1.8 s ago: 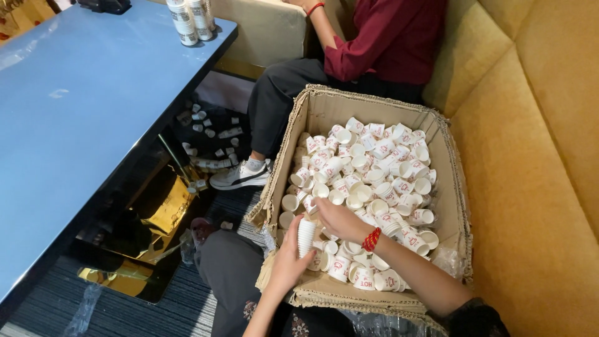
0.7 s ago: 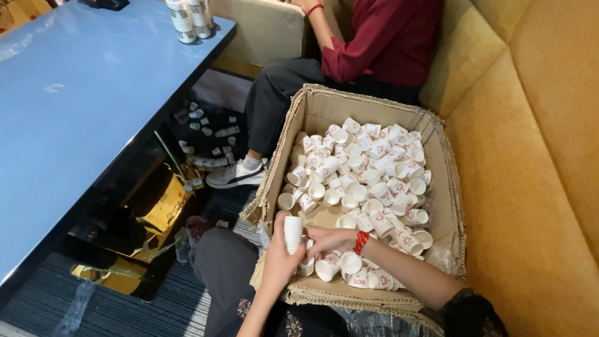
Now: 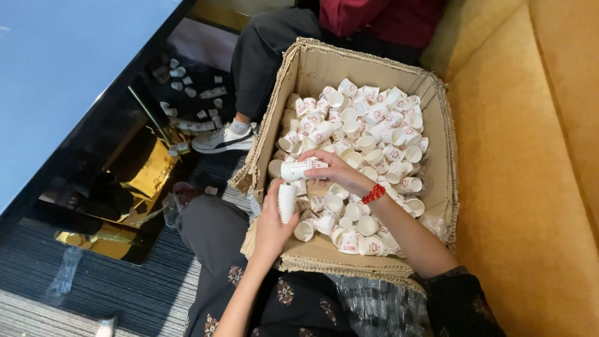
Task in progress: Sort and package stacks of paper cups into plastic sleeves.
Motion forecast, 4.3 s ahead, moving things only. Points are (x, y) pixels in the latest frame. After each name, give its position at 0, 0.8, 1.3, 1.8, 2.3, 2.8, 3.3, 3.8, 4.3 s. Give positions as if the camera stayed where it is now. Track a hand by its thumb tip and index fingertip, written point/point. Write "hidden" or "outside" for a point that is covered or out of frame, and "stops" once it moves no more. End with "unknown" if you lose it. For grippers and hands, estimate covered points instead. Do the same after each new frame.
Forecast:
stack of white paper cups: (286, 202) (291, 205) (294, 203) (281, 193) (283, 193) (298, 201) (309, 200) (298, 203) (203, 246)
left hand: (296, 212)/(278, 178) (300, 218)/(286, 179) (299, 220)/(278, 177) (295, 207)/(271, 168) (296, 208)/(273, 169) (306, 219)/(298, 175) (311, 223)/(310, 181) (247, 202)/(279, 171) (158, 247)/(186, 217)
right hand: (307, 173)/(300, 163) (302, 177)/(305, 165) (301, 170)/(297, 174) (300, 178)/(293, 169) (326, 211)/(319, 213) (320, 170)/(315, 166) (316, 177)/(312, 173) (311, 187)/(302, 186) (247, 258)/(235, 245)

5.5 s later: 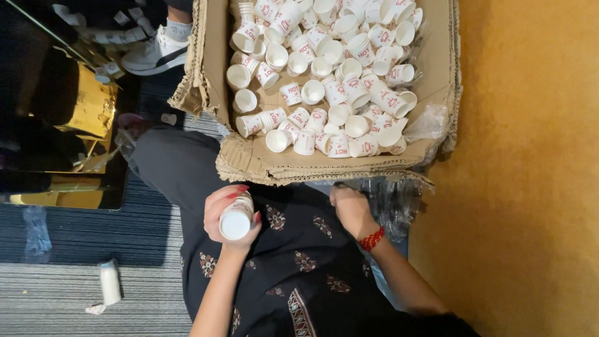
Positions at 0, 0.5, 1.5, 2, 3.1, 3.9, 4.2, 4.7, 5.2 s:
stack of white paper cups: (238, 217) (229, 201) (208, 211) (220, 202) (222, 202) (279, 228) (264, 257) (282, 226) (244, 284)
clear printed plastic sleeve: hidden (284, 203) (297, 220) (296, 208) (216, 194) (284, 228) (266, 259) (282, 226) (243, 281)
left hand: (263, 209)/(231, 196) (247, 203)/(244, 197) (188, 246)/(229, 216) (198, 206)/(212, 212) (208, 207)/(206, 215) (211, 213)/(215, 225) (204, 218)/(207, 230) (197, 211)/(202, 227) (183, 217)/(190, 227)
right hand: (341, 200)/(337, 201) (302, 234)/(305, 227) (240, 181)/(242, 177) (236, 185)/(237, 179) (245, 196)/(245, 194) (233, 208)/(233, 202) (236, 197)/(230, 205) (226, 197)/(216, 203) (223, 199)/(212, 216)

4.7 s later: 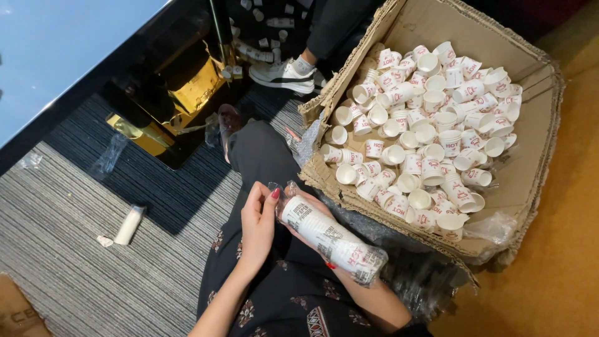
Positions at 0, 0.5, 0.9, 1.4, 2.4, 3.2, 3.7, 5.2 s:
stack of white paper cups: (331, 240) (286, 267) (273, 272) (250, 255) (243, 213) outside hidden hidden
clear printed plastic sleeve: (331, 240) (286, 264) (273, 267) (250, 253) (243, 213) outside hidden hidden
left hand: (274, 191)/(270, 205) (268, 188)/(267, 199) (265, 188)/(262, 200) (280, 237)/(266, 198) (244, 238)/(234, 202) outside (359, 161)/(359, 136) (381, 190)/(386, 146)
right hand: (297, 193)/(288, 193) (307, 190)/(287, 200) (288, 228)/(276, 224) (283, 209)/(282, 208) (272, 203)/(266, 199) (271, 228)/(267, 224) (448, 111)/(438, 104) (420, 133)/(425, 128)

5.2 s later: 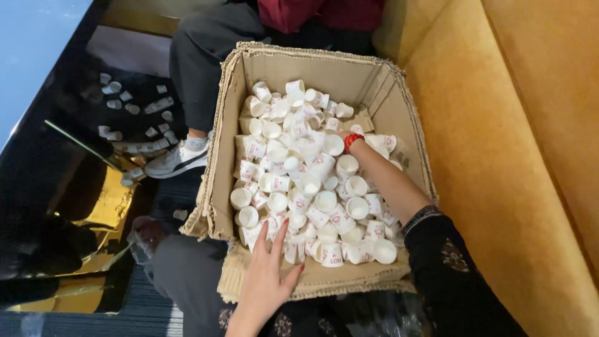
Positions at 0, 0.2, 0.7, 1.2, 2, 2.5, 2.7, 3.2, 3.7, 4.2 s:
white paper cup with red print: hidden hidden hidden hidden (288, 243) (266, 221) hidden hidden hidden hidden
white paper cup with red print: hidden hidden hidden hidden hidden hidden hidden (290, 206) (272, 230) hidden
left hand: (301, 266)/(283, 222) (306, 274)/(286, 216) (293, 262)/(281, 227) (281, 259)/(259, 224) (272, 247)/(253, 229) (281, 252)/(250, 220) (278, 250)/(263, 230) (286, 253)/(258, 226) (285, 256)/(256, 224) (283, 254)/(247, 223)
right hand: (330, 151)/(333, 143) (317, 177)/(320, 165) (291, 214)/(286, 206) (296, 212)/(288, 202) (303, 244)/(278, 230) (278, 234)/(271, 230) (277, 222)/(268, 220) (286, 206)/(284, 198) (276, 222)/(267, 221) (283, 207)/(283, 208)

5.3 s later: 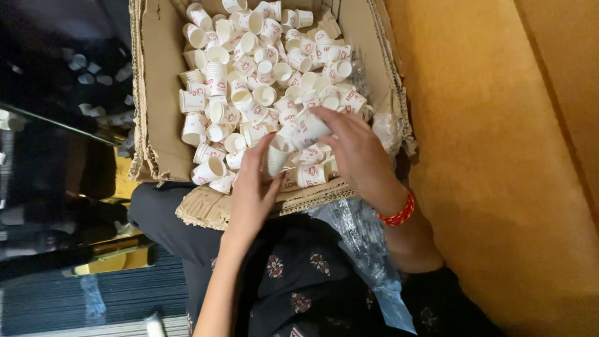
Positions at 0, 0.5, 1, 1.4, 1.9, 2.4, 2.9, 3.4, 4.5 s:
stack of white paper cups: (275, 159) (295, 159) (262, 158) (289, 159) (293, 151) (284, 157) (288, 155) (283, 152) (293, 149)
short stack of paper cups: hidden hidden hidden (293, 112) (296, 130) hidden hidden hidden hidden
left hand: (282, 174)/(266, 134) (306, 181)/(288, 135) (283, 166)/(237, 135) (296, 182)/(272, 139) (306, 173)/(277, 123) (303, 176)/(264, 134) (302, 179)/(273, 130) (298, 175)/(271, 137) (304, 170)/(283, 138)
right hand: (318, 141)/(308, 117) (315, 150)/(303, 113) (295, 149)/(275, 142) (294, 125)/(282, 115) (313, 155)/(294, 125) (319, 173)/(313, 165) (304, 150)/(303, 144) (315, 166)/(303, 147) (360, 150)/(357, 131)

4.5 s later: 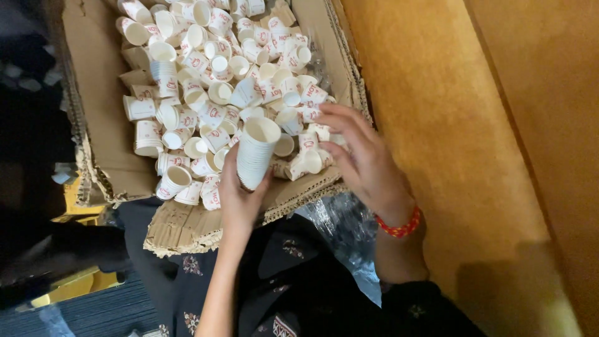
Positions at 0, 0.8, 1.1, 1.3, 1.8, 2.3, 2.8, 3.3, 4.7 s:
stack of white paper cups: (256, 153) (241, 162) (215, 165) (205, 168) (26, 156) (170, 85) (200, 101) (238, 122) (294, 239)
clear printed plastic sleeve: hidden hidden (362, 197) (387, 198) (261, 161) (250, 202) (287, 206) (325, 209) (294, 239)
left hand: (271, 172)/(244, 142) (276, 183)/(229, 149) (263, 184)/(213, 155) (253, 185)/(198, 157) (194, 176)/(101, 147) (250, 138)/(176, 77) (244, 138)/(192, 95) (274, 224)/(227, 183) (214, 153)/(210, 156)
right hand: (321, 147)/(316, 128) (355, 150)/(358, 145) (374, 201)/(374, 206) (386, 228)/(385, 220) (269, 161)/(267, 161) (260, 200)/(256, 191) (259, 166)/(262, 164) (289, 131)/(294, 149) (239, 143)/(237, 144)

